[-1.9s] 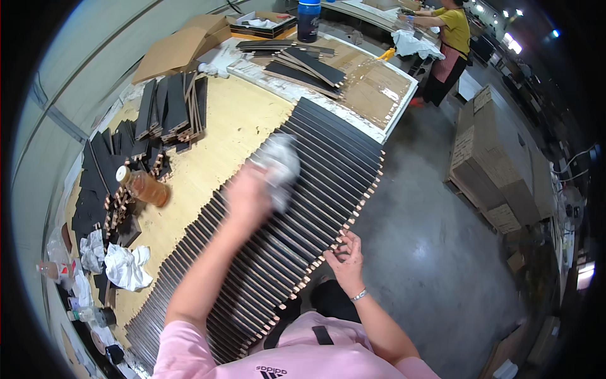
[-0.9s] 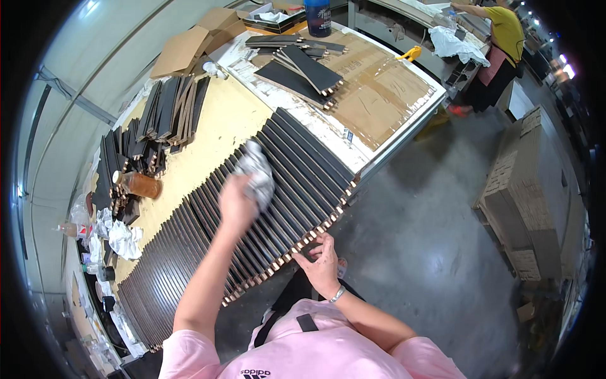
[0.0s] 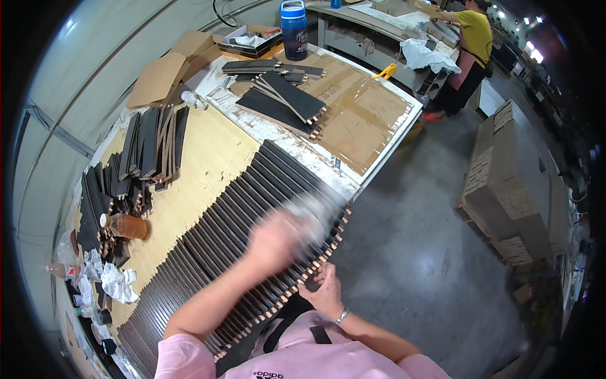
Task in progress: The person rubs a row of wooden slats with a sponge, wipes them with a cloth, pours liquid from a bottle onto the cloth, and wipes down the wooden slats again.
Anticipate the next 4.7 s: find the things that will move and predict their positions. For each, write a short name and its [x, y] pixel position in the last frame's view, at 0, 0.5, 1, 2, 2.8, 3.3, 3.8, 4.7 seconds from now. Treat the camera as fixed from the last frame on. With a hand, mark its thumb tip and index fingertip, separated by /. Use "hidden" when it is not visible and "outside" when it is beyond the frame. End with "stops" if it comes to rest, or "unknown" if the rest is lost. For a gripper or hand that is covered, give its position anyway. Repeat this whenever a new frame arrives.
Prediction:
stained grey rag: [311, 218] [308, 215] [284, 170] [266, 136] [268, 144] [316, 245] [228, 212] [196, 254]
left hand: [290, 234]/[303, 223] [280, 211]/[284, 201] [261, 175]/[265, 166] [256, 157]/[258, 149] [261, 168]/[262, 152] [277, 245]/[293, 235] [212, 221]/[214, 210] [191, 272]/[190, 257]
right hand: [296, 285]/[317, 268] [294, 288]/[316, 270] [326, 226]/[337, 204] [331, 227]/[345, 204] [322, 227]/[343, 202] [322, 231]/[339, 205] [279, 280]/[285, 240] [252, 329]/[246, 293]

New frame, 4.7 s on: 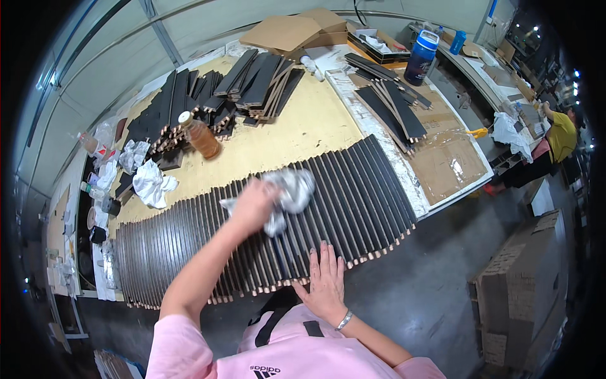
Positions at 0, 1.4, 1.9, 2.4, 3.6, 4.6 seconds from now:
stained grey rag: [287, 193] [260, 261] [230, 240] [219, 172] [254, 175] [203, 176]
left hand: [270, 205]/[280, 192] [242, 235]/[253, 228] [207, 239]/[216, 235] [193, 181]/[199, 174] [239, 177]/[249, 170] [181, 188]/[185, 179]
right hand: [293, 284]/[312, 250] [274, 279]/[296, 257] [211, 285]/[236, 257] [210, 284]/[233, 260] [265, 276]/[292, 271] [212, 281]/[236, 265]

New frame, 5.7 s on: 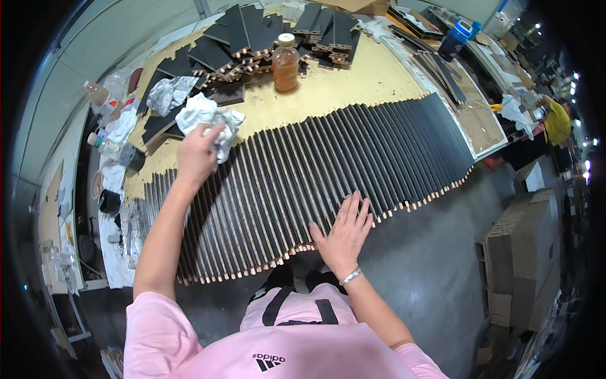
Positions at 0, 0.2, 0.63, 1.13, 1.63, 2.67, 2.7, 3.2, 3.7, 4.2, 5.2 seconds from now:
stained grey rag: [223, 135] [222, 179] [203, 173] [179, 88] [194, 97] stops
white cloth: [202, 114] [202, 114] [202, 114] [202, 114] [209, 109] [331, 174] [342, 199] [350, 135] [347, 158] [325, 147] [447, 145]
row of dark wooden slats: [298, 185] [298, 185] [298, 185] [298, 185] [298, 185] [298, 185] [298, 185] [298, 185] [298, 185] [337, 171] [336, 169]
left hand: [211, 146]/[221, 129] [206, 201]/[218, 176] [186, 188]/[196, 174] [188, 122]/[189, 99] [183, 103]/[187, 98] [289, 167]/[302, 149] [307, 183]/[320, 164] [337, 142]/[344, 128] [327, 169]/[339, 152] [317, 158]/[314, 141] [447, 147]/[447, 134]
right hand: [311, 225]/[349, 197] [320, 229]/[353, 201] [260, 267]/[276, 232] [259, 262]/[278, 232] [259, 262]/[279, 235] [316, 248]/[336, 210] [318, 248]/[337, 210] [313, 250]/[329, 209] [437, 173]/[452, 162] [448, 143]/[452, 141] [457, 139]/[465, 125]

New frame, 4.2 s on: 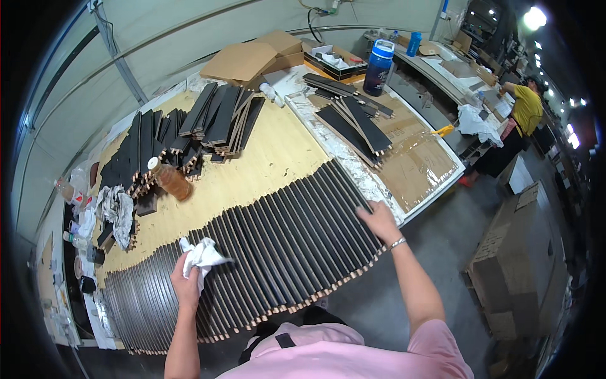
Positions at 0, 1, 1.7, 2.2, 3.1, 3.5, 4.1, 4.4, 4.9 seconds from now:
white cloth: [202, 258] [342, 226] [332, 246] [266, 290] [203, 302] [166, 358] [158, 356] [154, 354] [145, 362]
row of dark wooden slats: [251, 258] [233, 265] [226, 271] [232, 264] [231, 268] [223, 280] [200, 277] [209, 278] [222, 285]
long white stained board: [341, 156] [349, 154] [338, 176] [330, 156] [317, 172] [279, 173] [281, 180] stops
left hand: [196, 269]/[192, 254] [340, 228]/[343, 210] [322, 246]/[324, 226] [254, 292]/[249, 276] [186, 301]/[181, 288] [155, 357]/[142, 344] [148, 352]/[132, 345] [145, 350]/[128, 342] [135, 359]/[128, 346]
right hand: [356, 214]/[368, 206] [373, 202]/[387, 178] [360, 208]/[369, 194] [364, 203]/[366, 194] [339, 215]/[352, 196] [272, 192]/[271, 177] [101, 266]/[106, 250] [108, 281]/[109, 267] [100, 275]/[95, 262]

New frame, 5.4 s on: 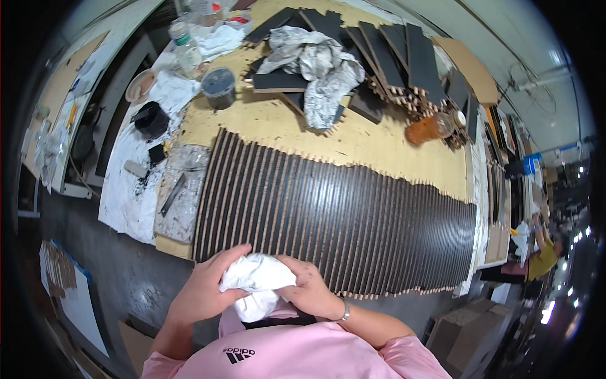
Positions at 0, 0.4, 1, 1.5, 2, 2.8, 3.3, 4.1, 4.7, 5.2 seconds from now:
white cloth: [256, 282] [314, 267] [349, 238] [365, 221] [371, 226] [365, 218] [377, 237] [445, 255] [455, 197] [449, 263]
bottle of amber liquid: [434, 128] [434, 128] [431, 127] [423, 212] [432, 211] [424, 159] [422, 144] stops
left hand: [248, 293]/[241, 246] [297, 273]/[311, 234] [362, 232]/[360, 216] [384, 217]/[382, 198] [380, 213]/[383, 205] [367, 205]/[375, 198] [395, 220]/[396, 216] [452, 269]/[461, 267] [468, 214]/[473, 207] [455, 273]/[470, 275]
right hand: [270, 284]/[260, 262] [367, 269]/[361, 252] [419, 129]/[431, 118] [425, 228]/[429, 198] [439, 219]/[441, 202] [415, 179]/[425, 149] [421, 159]/[435, 143] [469, 244]/[471, 232] [469, 239]/[471, 227] [471, 246]/[472, 236]

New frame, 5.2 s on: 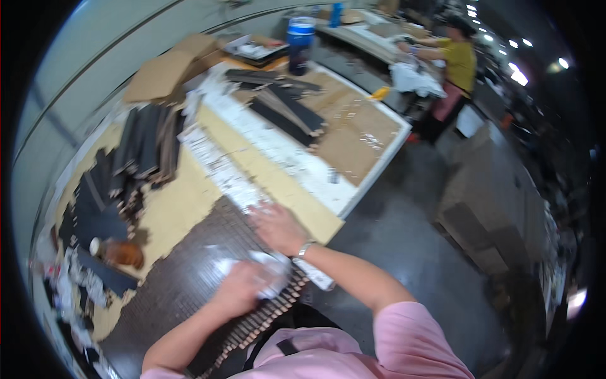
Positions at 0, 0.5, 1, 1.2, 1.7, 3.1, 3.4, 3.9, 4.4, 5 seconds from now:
white cloth: [262, 272] [254, 255] [230, 249] [225, 254] stops
black wooden slat: [107, 273] [107, 273] [107, 273] [107, 273] [107, 273] [107, 273] [107, 273] [104, 305] [83, 291] [92, 277]
small stack of black slats: hidden [106, 251] [106, 251] [106, 251] [105, 247] [66, 233] [70, 235] [65, 252] stops
left hand: [254, 293]/[274, 276] [256, 277]/[263, 260] [224, 281]/[201, 257] [154, 304]/[131, 291] [118, 283]/[85, 255] [74, 248]/[62, 245] [76, 247]/[66, 247] [119, 308]/[112, 302] [98, 296]/[96, 296] [102, 273]/[96, 275]

